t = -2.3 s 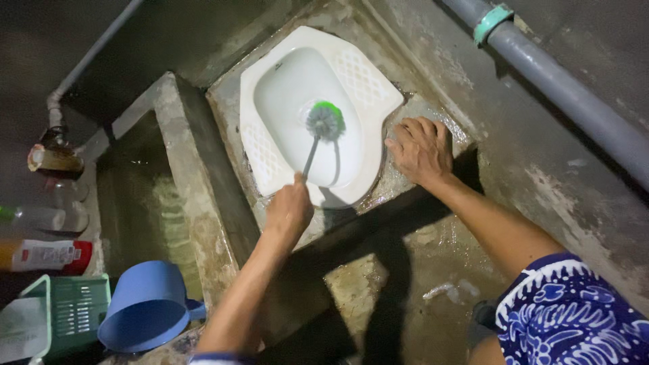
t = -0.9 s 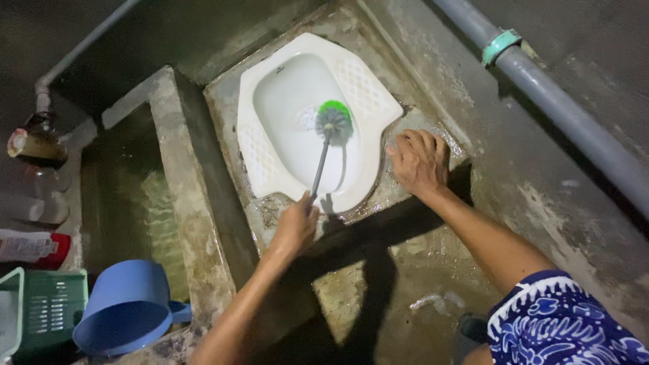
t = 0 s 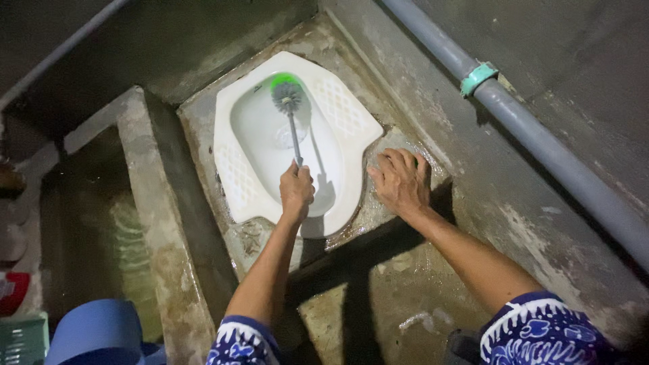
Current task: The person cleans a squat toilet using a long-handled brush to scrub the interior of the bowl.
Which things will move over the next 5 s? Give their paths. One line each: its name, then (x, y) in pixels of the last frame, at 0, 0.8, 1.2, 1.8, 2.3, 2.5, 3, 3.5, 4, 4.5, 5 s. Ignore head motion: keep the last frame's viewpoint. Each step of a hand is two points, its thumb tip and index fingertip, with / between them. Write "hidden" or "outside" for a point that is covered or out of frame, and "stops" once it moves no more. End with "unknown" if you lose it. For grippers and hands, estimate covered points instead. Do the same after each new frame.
grey and green toilet brush: (290, 113) (298, 122) (299, 139) (296, 141) (308, 169) (307, 167) (308, 171) (305, 149) (286, 116) (298, 154) (301, 140)
left hand: (306, 168)/(307, 163) (294, 183)/(286, 172) (283, 209)/(277, 197) (277, 212)/(271, 200) (266, 253)/(266, 240) (264, 247)/(261, 231) (263, 259)/(264, 242) (282, 228)/(278, 215) (284, 170)/(276, 159) (279, 215)/(282, 204) (286, 225)/(282, 202)

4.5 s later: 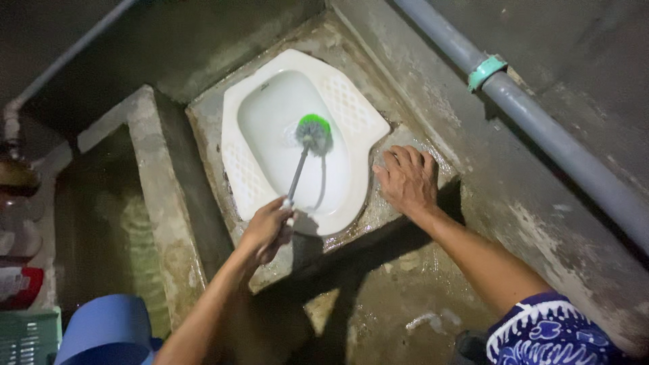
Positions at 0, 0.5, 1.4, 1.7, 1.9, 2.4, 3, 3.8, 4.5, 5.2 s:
grey and green toilet brush: (306, 148) (310, 134) (304, 129) (313, 154) (314, 160) (316, 193) (311, 200) (315, 189) (315, 172) (313, 177)
left hand: (287, 209)/(290, 198) (294, 219)/(289, 196) (301, 190)/(297, 172) (297, 226)/(296, 207) (295, 228)/(296, 209) (283, 266)/(290, 266) (249, 274)/(258, 250) (257, 266)/(267, 246) (267, 243)/(273, 221) (264, 244)/(268, 221)

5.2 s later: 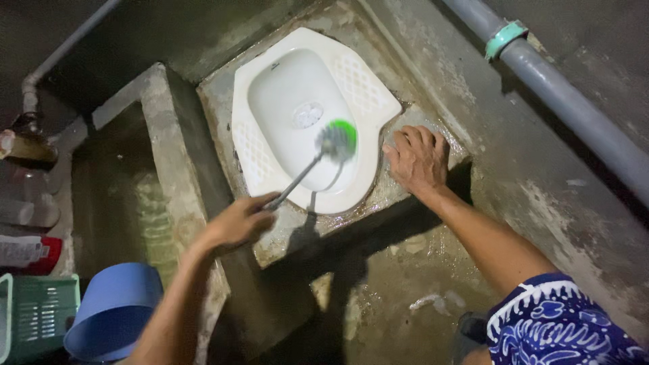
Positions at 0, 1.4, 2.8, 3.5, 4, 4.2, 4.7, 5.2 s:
grey and green toilet brush: (322, 153) (316, 152) (311, 151) (303, 141) (315, 178) (311, 141) (319, 167) (315, 175)
left hand: (273, 217)/(277, 196) (269, 213)/(278, 189) (265, 209)/(280, 189) (269, 198)/(280, 178) (249, 236)/(265, 214) (278, 198)/(289, 177) (265, 228)/(271, 206) (251, 238)/(260, 211)

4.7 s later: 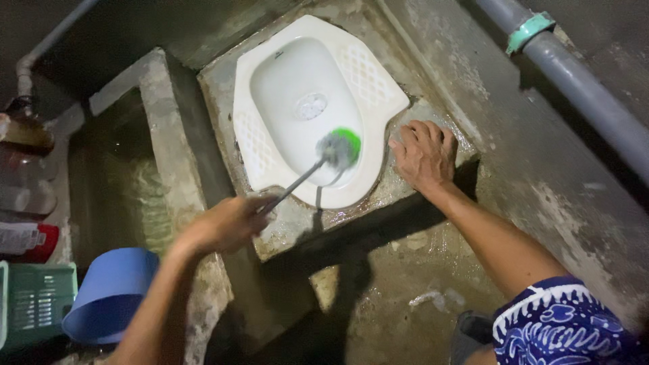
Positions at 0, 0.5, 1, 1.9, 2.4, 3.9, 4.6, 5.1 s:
grey and green toilet brush: (323, 160) (319, 168) (327, 135) (328, 160) (329, 146) (302, 119) (306, 144) (276, 116)
left hand: (267, 222)/(273, 199) (253, 232)/(262, 205) (300, 206)/(300, 185) (262, 232)/(271, 211) (277, 221)/(285, 197) (295, 165)/(298, 167) (322, 163)/(327, 174) (292, 167)/(272, 156)
right hand: (396, 141)/(404, 130) (399, 140)/(407, 127) (397, 142)/(405, 128) (398, 141)/(406, 128) (397, 141)/(406, 127) (396, 144)/(404, 129) (324, 196)/(313, 185) (305, 120)/(304, 100)

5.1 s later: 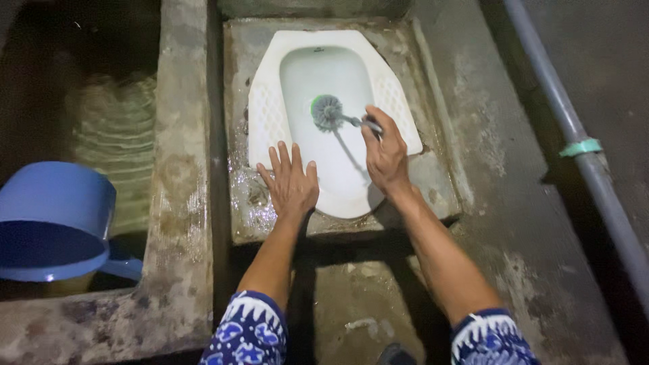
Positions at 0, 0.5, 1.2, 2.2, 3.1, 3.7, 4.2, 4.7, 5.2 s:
grey and green toilet brush: (339, 116) (326, 101) (328, 97) (332, 99) (338, 102) (342, 106) (333, 104) (349, 101) (348, 101)
right hand: (366, 132)/(373, 114) (353, 90)/(353, 88) (346, 64)/(344, 70) (339, 57)/(343, 85) (350, 60)/(353, 87) (413, 78)/(401, 96) (338, 86)/(347, 103) (364, 79)/(364, 97) (378, 72)/(374, 91)

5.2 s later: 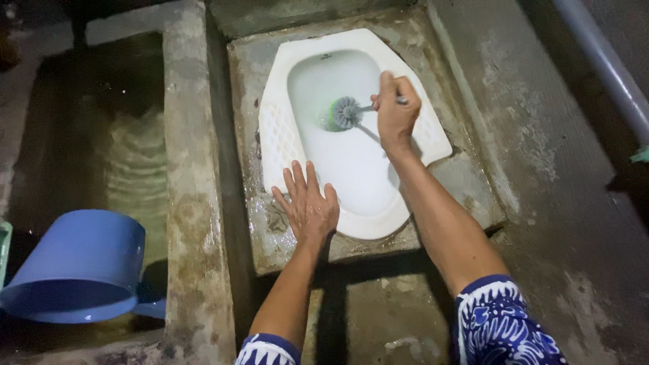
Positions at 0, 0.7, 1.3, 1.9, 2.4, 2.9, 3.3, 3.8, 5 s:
grey and green toilet brush: (356, 111) (348, 116) (351, 113) (351, 114) (347, 106) (346, 117) (352, 108) (350, 120) (371, 183)
left hand: (329, 187)/(305, 164) (329, 188)/(305, 165) (328, 188)/(305, 165) (329, 187)/(305, 163) (328, 189)/(305, 165) (328, 189)/(304, 165) (329, 187)/(305, 164) (327, 189)/(303, 166) (345, 222)/(315, 181)
right hand: (387, 76)/(383, 97) (380, 81)/(379, 104) (365, 80)/(368, 103) (379, 80)/(376, 100) (351, 95)/(362, 112) (369, 84)/(366, 104) (361, 95)/(371, 112) (364, 104)/(368, 123) (436, 172)/(429, 185)

